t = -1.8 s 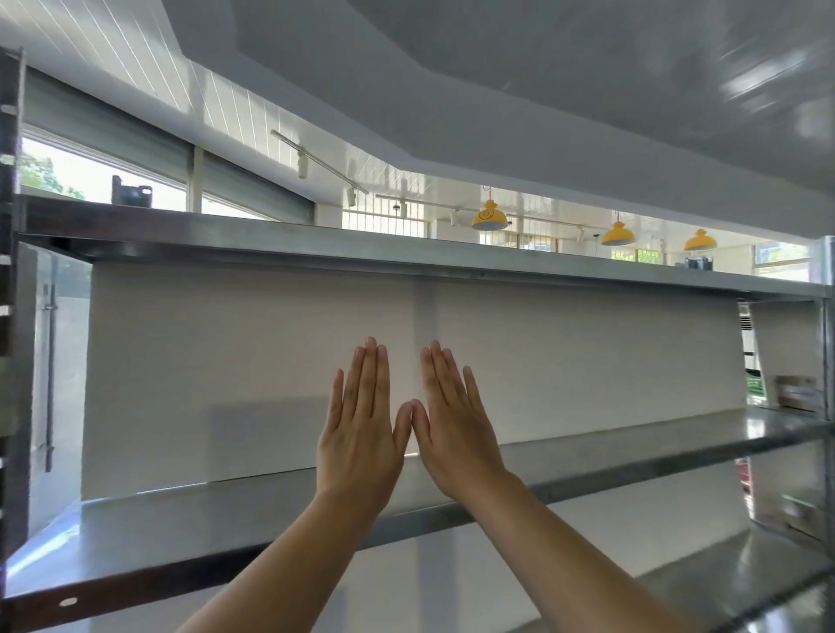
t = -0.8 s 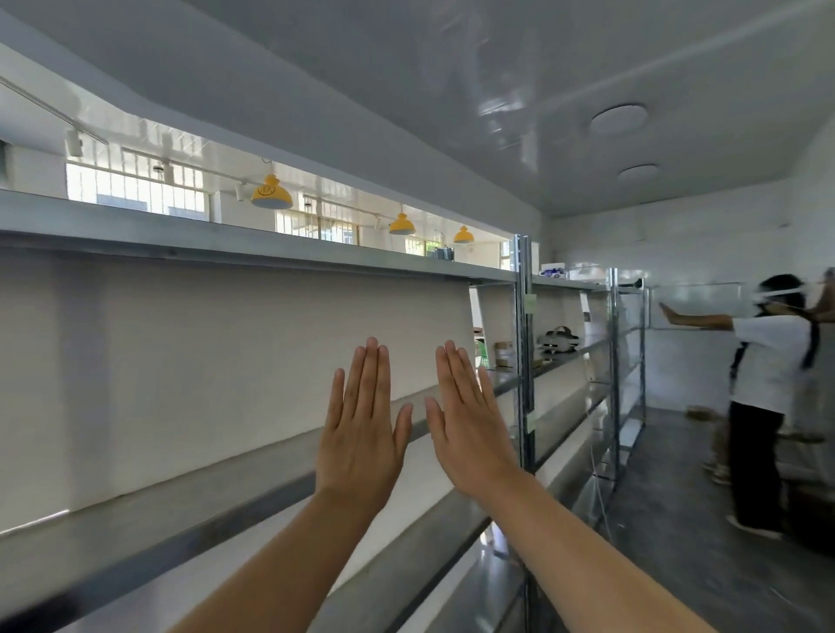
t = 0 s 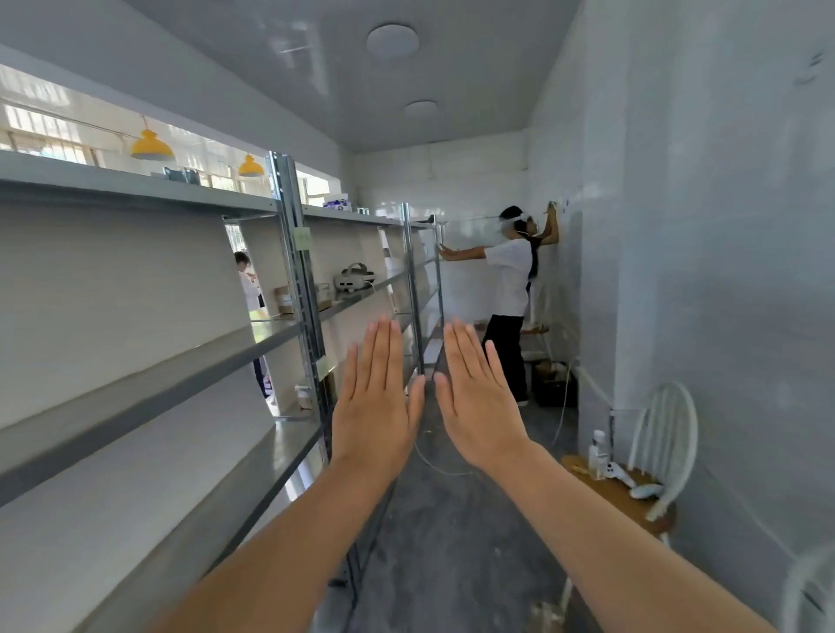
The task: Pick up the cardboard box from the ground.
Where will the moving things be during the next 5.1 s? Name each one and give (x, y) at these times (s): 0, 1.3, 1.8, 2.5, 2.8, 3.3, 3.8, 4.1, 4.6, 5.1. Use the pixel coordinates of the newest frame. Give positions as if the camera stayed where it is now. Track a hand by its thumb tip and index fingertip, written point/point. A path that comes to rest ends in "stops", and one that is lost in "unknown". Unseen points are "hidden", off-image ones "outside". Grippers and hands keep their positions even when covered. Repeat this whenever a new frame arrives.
left hand: (418, 373)/(389, 325) (471, 395)/(457, 364) (487, 398)/(474, 369) (544, 382)/(528, 361) (549, 389)/(533, 368) (538, 385)/(525, 368) (521, 404)/(513, 393) (523, 434)/(514, 427) (535, 527)/(526, 522) (535, 603)/(527, 603)
right hand: (442, 373)/(452, 324) (493, 401)/(507, 374) (505, 405)/(517, 381) (551, 388)/(557, 370) (555, 393)/(560, 378) (543, 391)/(548, 378) (525, 406)/(533, 401) (529, 442)/(535, 432) (541, 532)/(549, 527) (559, 616)/(569, 622)

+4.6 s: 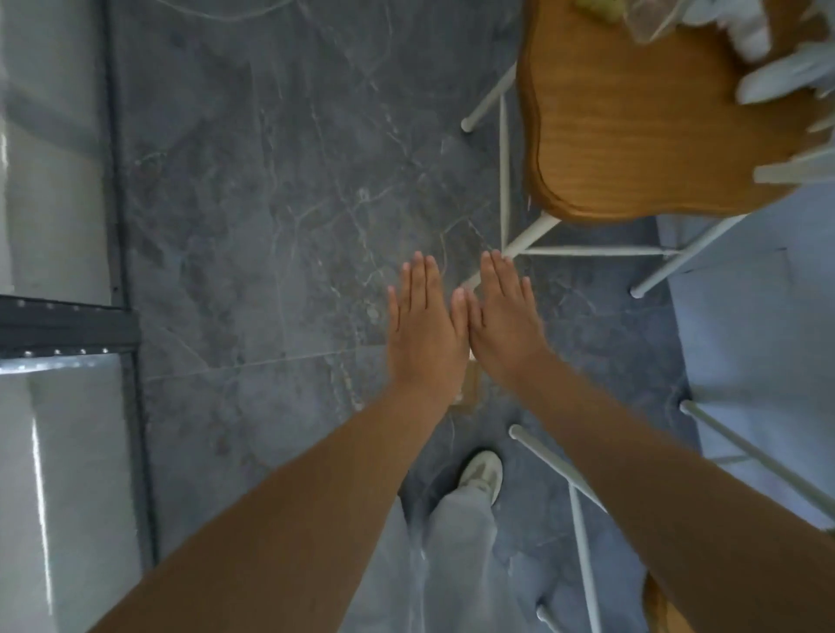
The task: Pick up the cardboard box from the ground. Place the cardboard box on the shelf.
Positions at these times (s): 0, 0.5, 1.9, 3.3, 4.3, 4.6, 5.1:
small taped cardboard box with green note: (468, 382) (454, 366) (227, 262) hidden hidden hidden hidden
left hand: (457, 290)/(427, 257) (437, 348)/(421, 332) (47, 242)/(184, 275) unknown
right hand: (469, 289)/(490, 251) (476, 346)/(489, 335) (252, 125)/(296, 171) unknown

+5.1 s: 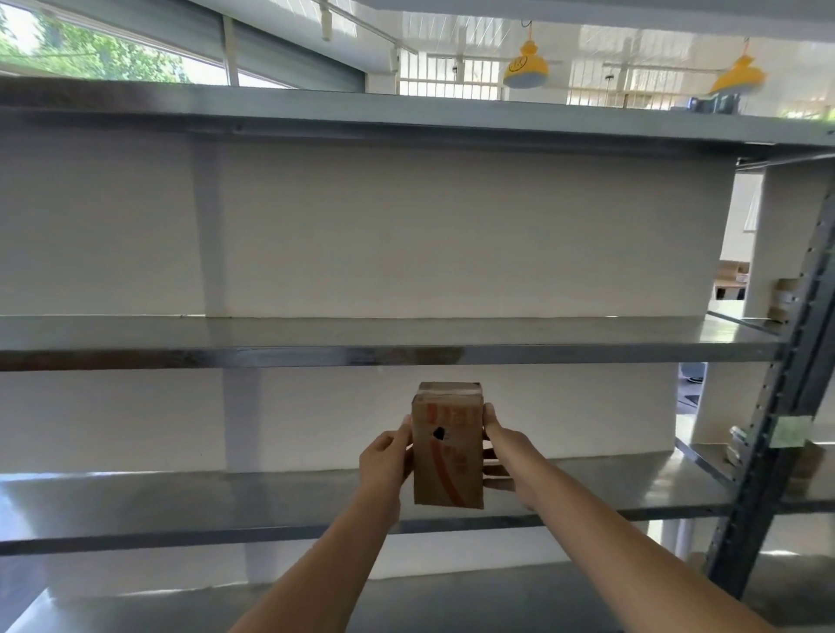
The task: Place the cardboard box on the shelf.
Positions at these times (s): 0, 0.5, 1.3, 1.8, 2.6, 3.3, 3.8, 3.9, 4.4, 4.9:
small taped cardboard box with green note: (447, 445) (458, 430) (451, 440) (451, 423) (449, 413) (449, 434) (440, 418) (440, 406) (442, 403) (376, 421)
left hand: (411, 422)/(421, 440) (419, 423)/(429, 438) (414, 426)/(428, 432) (412, 421)/(418, 409) (427, 425)/(420, 411) (385, 402)/(401, 454) (384, 432)/(411, 428) (385, 431)/(409, 424) (389, 436)/(397, 407) (311, 435)/(321, 426)
right hand: (487, 405)/(468, 438) (498, 407)/(474, 421) (499, 409)/(483, 422) (488, 405)/(478, 415) (489, 415)/(481, 404) (503, 409)/(496, 422) (502, 409)/(494, 383) (499, 395)/(504, 374) (498, 375)/(477, 366) (424, 401)/(400, 415)

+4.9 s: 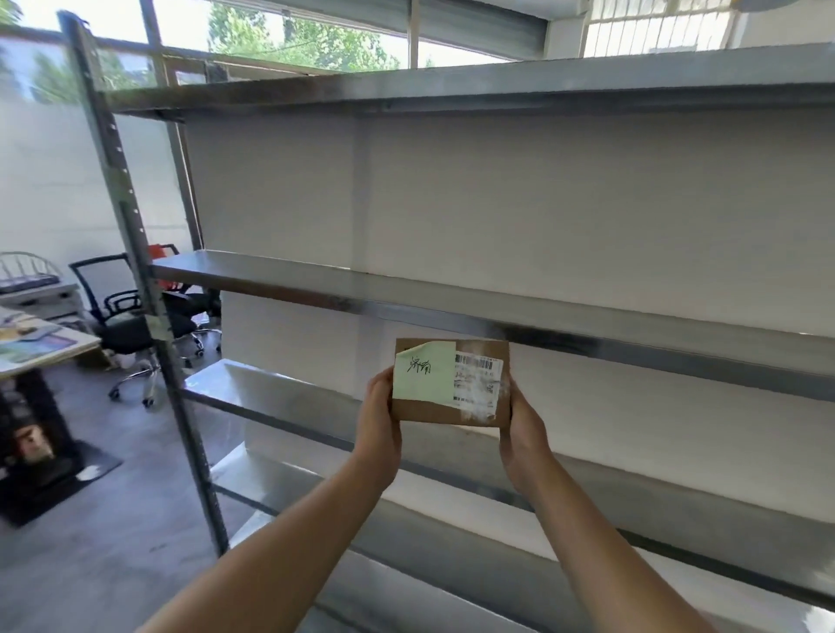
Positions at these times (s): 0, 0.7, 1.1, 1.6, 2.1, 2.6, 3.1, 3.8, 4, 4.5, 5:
small taped cardboard box with green note: (451, 382) (283, 393) (171, 383) outside outside outside outside outside outside outside outside
left hand: (394, 380)/(406, 375) (222, 398)/(248, 386) (107, 394)/(135, 381) outside outside outside outside outside outside outside outside
right hand: (501, 376)/(474, 383) (343, 373)/(308, 378) (233, 356)/(200, 361) (41, 394)/(16, 400) (10, 403)/outside (22, 364)/(3, 360) (15, 361)/outside outside outside outside outside

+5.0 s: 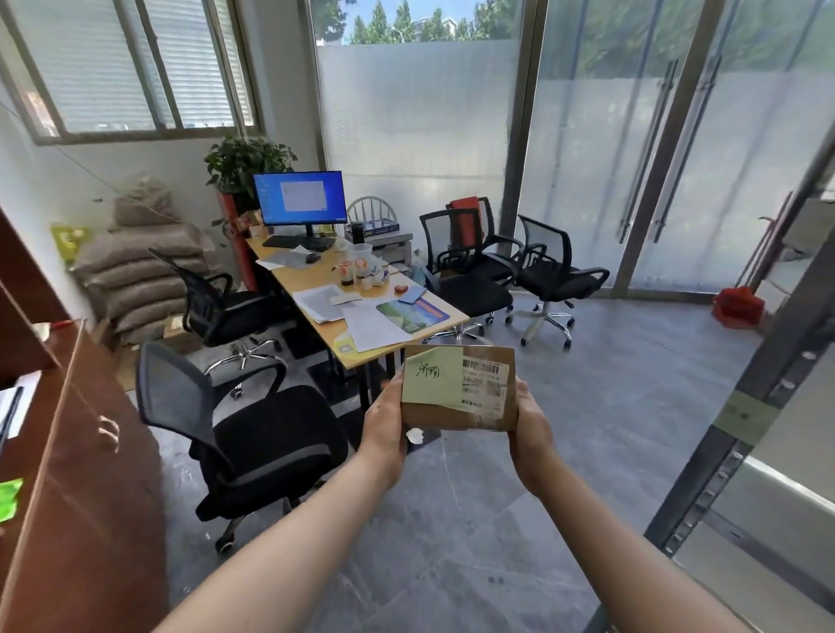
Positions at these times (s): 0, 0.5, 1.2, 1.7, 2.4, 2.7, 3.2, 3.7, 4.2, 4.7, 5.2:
small taped cardboard box with green note: (458, 388) (533, 350) (650, 412) (719, 461) (760, 485) (767, 485) (821, 515) outside outside outside outside
left hand: (406, 374)/(423, 375) (485, 330)/(507, 333) (602, 384)/(622, 387) (662, 423)/(683, 424) (689, 442)/(707, 441) (691, 442)/(709, 441) (734, 463)/(747, 458) (789, 485)/(797, 483) (803, 473)/(814, 490) (783, 485)/(799, 500) (774, 486)/(793, 501)
right hand: (516, 383)/(489, 372) (586, 357)/(563, 343) (714, 437)/(686, 419) (789, 517)/(774, 490) outside/(827, 504) outside/(832, 503) outside outside outside outside outside

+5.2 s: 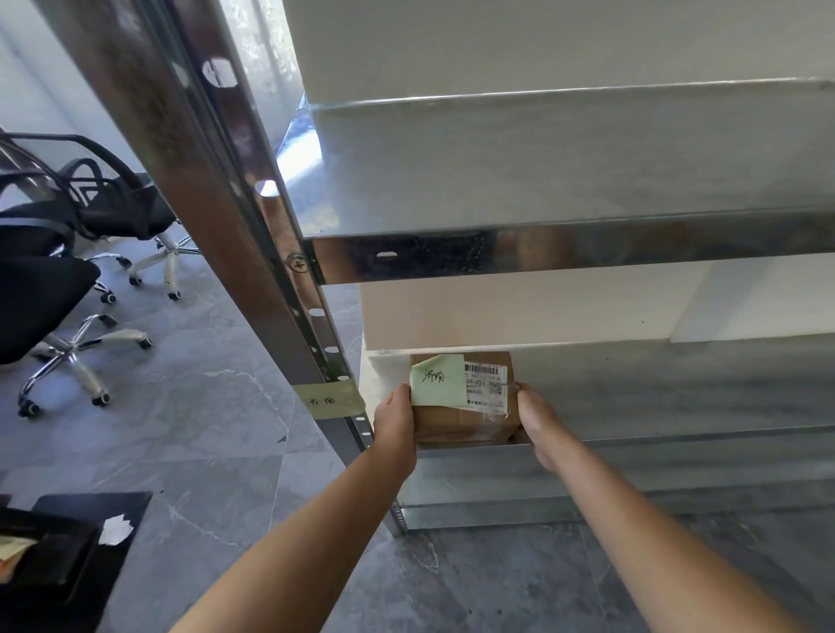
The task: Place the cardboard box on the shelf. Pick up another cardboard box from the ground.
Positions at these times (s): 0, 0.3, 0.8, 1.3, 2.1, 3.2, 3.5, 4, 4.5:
small taped cardboard box with green note: (463, 397) (464, 396) (475, 411) (475, 411) hidden hidden hidden hidden hidden
left hand: (407, 393)/(425, 392) (403, 388)/(422, 396) (440, 331)/(451, 347) outside unknown
right hand: (506, 390)/(486, 391) (514, 385)/(493, 390) (611, 388)/(608, 373) outside unknown

